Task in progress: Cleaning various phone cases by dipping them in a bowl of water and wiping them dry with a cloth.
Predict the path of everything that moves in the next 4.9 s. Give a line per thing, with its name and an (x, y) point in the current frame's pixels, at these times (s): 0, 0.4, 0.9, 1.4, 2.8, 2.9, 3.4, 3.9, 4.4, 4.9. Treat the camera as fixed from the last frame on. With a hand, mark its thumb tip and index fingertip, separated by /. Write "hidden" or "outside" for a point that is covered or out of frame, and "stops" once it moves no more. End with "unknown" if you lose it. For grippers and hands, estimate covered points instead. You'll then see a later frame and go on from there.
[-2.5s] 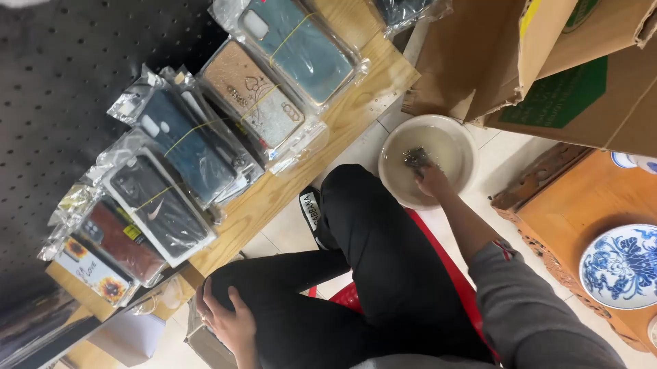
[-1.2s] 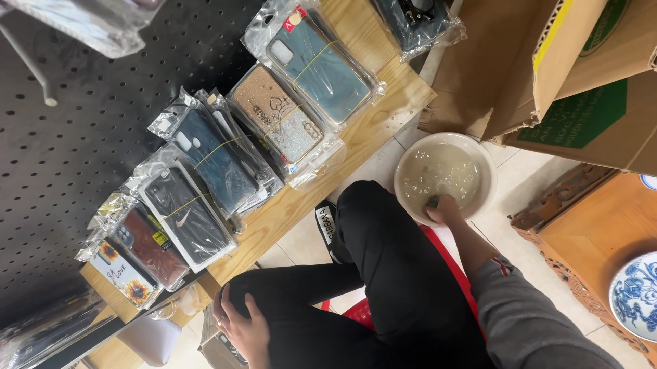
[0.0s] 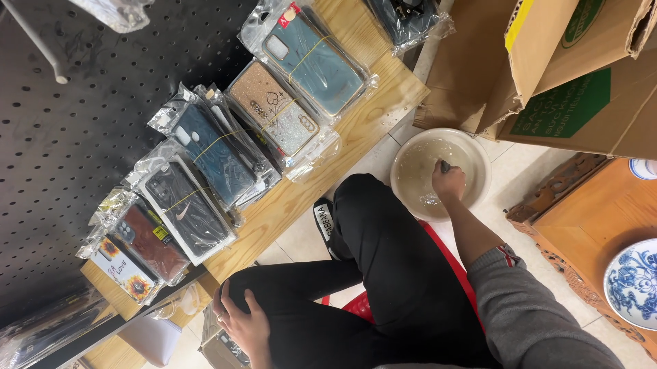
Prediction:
gray cleaning cloth: (445, 167) (448, 168) (447, 171) (490, 180) (480, 196) (486, 185) (489, 194) hidden hidden hidden
left hand: (247, 293)/(230, 284) (248, 294)/(229, 284) (295, 271)/(300, 258) (470, 197)/(477, 171) (488, 209)/(469, 202) (495, 198)/(477, 198) (487, 185)/(475, 207) (503, 199)/(498, 190) (484, 183)/(479, 188) (478, 170)/(469, 185)
right hand: (439, 158)/(440, 177) (442, 165)/(440, 180) (440, 161)/(446, 175) (487, 183)/(491, 167) (484, 201)/(478, 178) (486, 198)/(482, 173) (484, 213)/(482, 167) (487, 227)/(475, 223) (473, 193)/(478, 173) (483, 188)/(487, 170)

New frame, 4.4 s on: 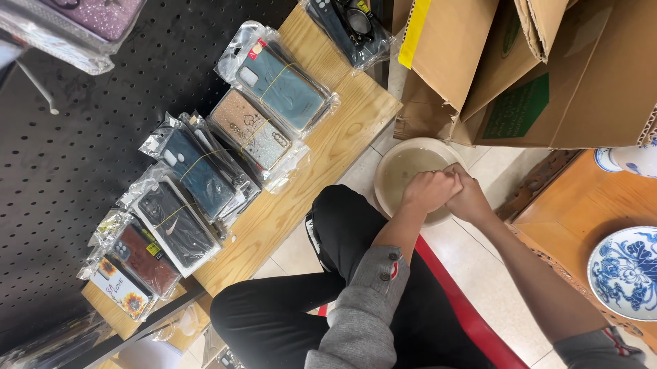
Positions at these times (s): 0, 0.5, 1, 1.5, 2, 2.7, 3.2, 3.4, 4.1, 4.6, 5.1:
left hand: (449, 184)/(445, 189) (441, 172)/(436, 187) (447, 178)/(434, 192) (469, 189)/(450, 184) (447, 174)/(438, 187) (440, 171)/(431, 191) (448, 177)/(443, 182) (449, 173)/(438, 188) (438, 172)/(435, 186) (435, 175)/(433, 191) (434, 176)/(432, 192)
right hand: (440, 194)/(442, 175) (447, 188)/(448, 172) (430, 209)/(429, 160) (437, 204)/(441, 201) (436, 186)/(448, 166) (426, 202)/(427, 164) (448, 189)/(434, 180) (435, 186)/(442, 169) (445, 176)/(447, 171) stops

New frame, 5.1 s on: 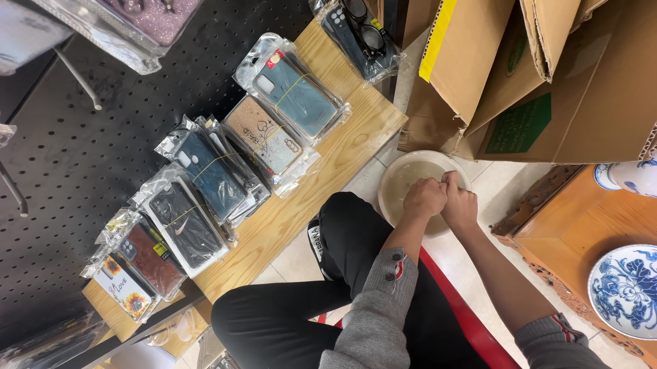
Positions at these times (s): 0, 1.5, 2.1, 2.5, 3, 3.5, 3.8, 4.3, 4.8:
gray cleaning cloth: hidden hidden hidden (290, 247) (262, 315) (284, 310) (288, 324) (308, 329) (288, 330)
left hand: (438, 186)/(435, 201) (438, 188)/(435, 202) (444, 181)/(434, 178) (241, 292)/(248, 282) (263, 327)/(259, 319) (259, 328)/(257, 315) (256, 331)/(263, 318) (296, 334)/(298, 315) (279, 345)/(263, 317)
right hand: (445, 186)/(448, 182) (446, 186)/(448, 184) (442, 177)/(437, 165) (282, 265)/(289, 235) (273, 322)/(266, 303) (281, 306)/(285, 284) (281, 319)/(281, 305) (279, 302)/(287, 301) (286, 310)/(286, 281)

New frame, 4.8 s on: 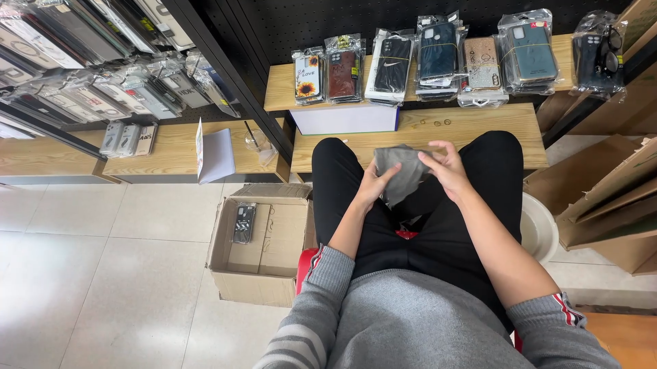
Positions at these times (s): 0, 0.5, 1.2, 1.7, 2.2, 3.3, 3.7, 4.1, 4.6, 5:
gray cleaning cloth: (400, 171) (407, 168) (404, 173) (403, 170) (403, 169) (418, 176) (573, 171) (572, 211) (578, 195) (581, 236)
left hand: (404, 161)/(392, 152) (402, 176)/(395, 155) (392, 157)/(392, 155) (403, 162)/(394, 158) (403, 167)/(394, 162) (418, 180)/(417, 178) (548, 174)/(573, 157) (570, 218)/(571, 202) (581, 176)/(558, 195) (592, 218)/(598, 212)
right hand: (417, 154)/(429, 144) (413, 174)/(414, 151) (417, 156)/(418, 155) (408, 164)/(409, 152) (411, 164)/(413, 154) (415, 151)/(416, 148) (577, 170)/(548, 142) (559, 220)/(558, 210) (550, 199)/(577, 172) (573, 234)/(566, 225)

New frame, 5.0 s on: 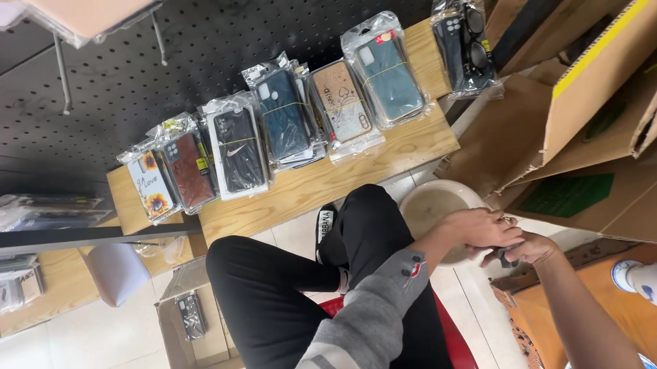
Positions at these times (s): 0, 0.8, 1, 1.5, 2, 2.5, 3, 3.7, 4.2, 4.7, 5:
gray cleaning cloth: (505, 255) (504, 253) (504, 253) (503, 251) hidden hidden hidden (476, 212) (320, 250) (314, 262) (318, 265)
left hand: (509, 240)/(513, 230) (476, 212)/(470, 220) (469, 213)/(462, 220) (498, 225)/(497, 220) (484, 219)/(482, 220) (476, 217)/(471, 225) (474, 214)/(468, 222) (358, 223)/(366, 207) (155, 194)/(128, 207) (158, 193)/(127, 203) (149, 179)/(132, 179)
right hand: (498, 248)/(490, 236) (475, 225)/(482, 209) (468, 226)/(474, 208) (487, 249)/(496, 210) (470, 230)/(476, 212) (474, 226)/(483, 218) (477, 219)/(483, 217) (460, 214)/(468, 207) (315, 254)/(320, 235) (310, 268)/(312, 260) (309, 263)/(312, 248)

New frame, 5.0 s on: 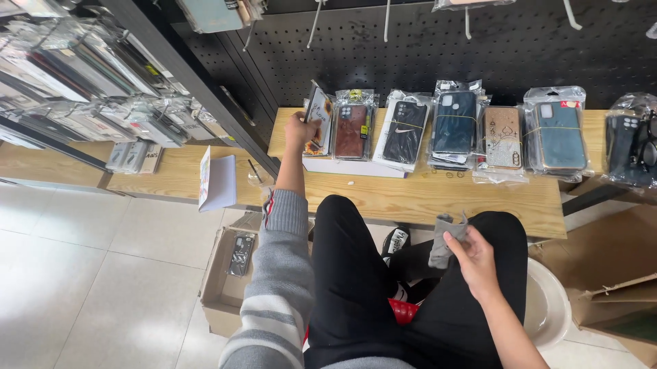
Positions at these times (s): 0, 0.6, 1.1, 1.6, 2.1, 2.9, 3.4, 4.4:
gray cleaning cloth: (448, 240) (451, 244) (428, 258) (404, 268) (399, 264) (392, 275) (425, 249) (383, 282)
sunflower phone case in plastic sleeve: (317, 119) (355, 212) (399, 250) (393, 260) (390, 243) (382, 241) (401, 260) (381, 233)
left hand: (323, 122)/(309, 118) (357, 221)/(332, 207) (389, 252)/(393, 246) (372, 251)/(391, 241) (375, 241)/(395, 238) (366, 239)/(389, 236) (390, 252)/(410, 256) (367, 242)/(383, 235)
right hand: (444, 233)/(448, 225) (461, 237)/(464, 231) (419, 250)/(432, 272) (401, 290)/(394, 270) (418, 287)/(391, 264) (410, 298)/(384, 276) (436, 274)/(418, 243) (396, 306)/(370, 279)

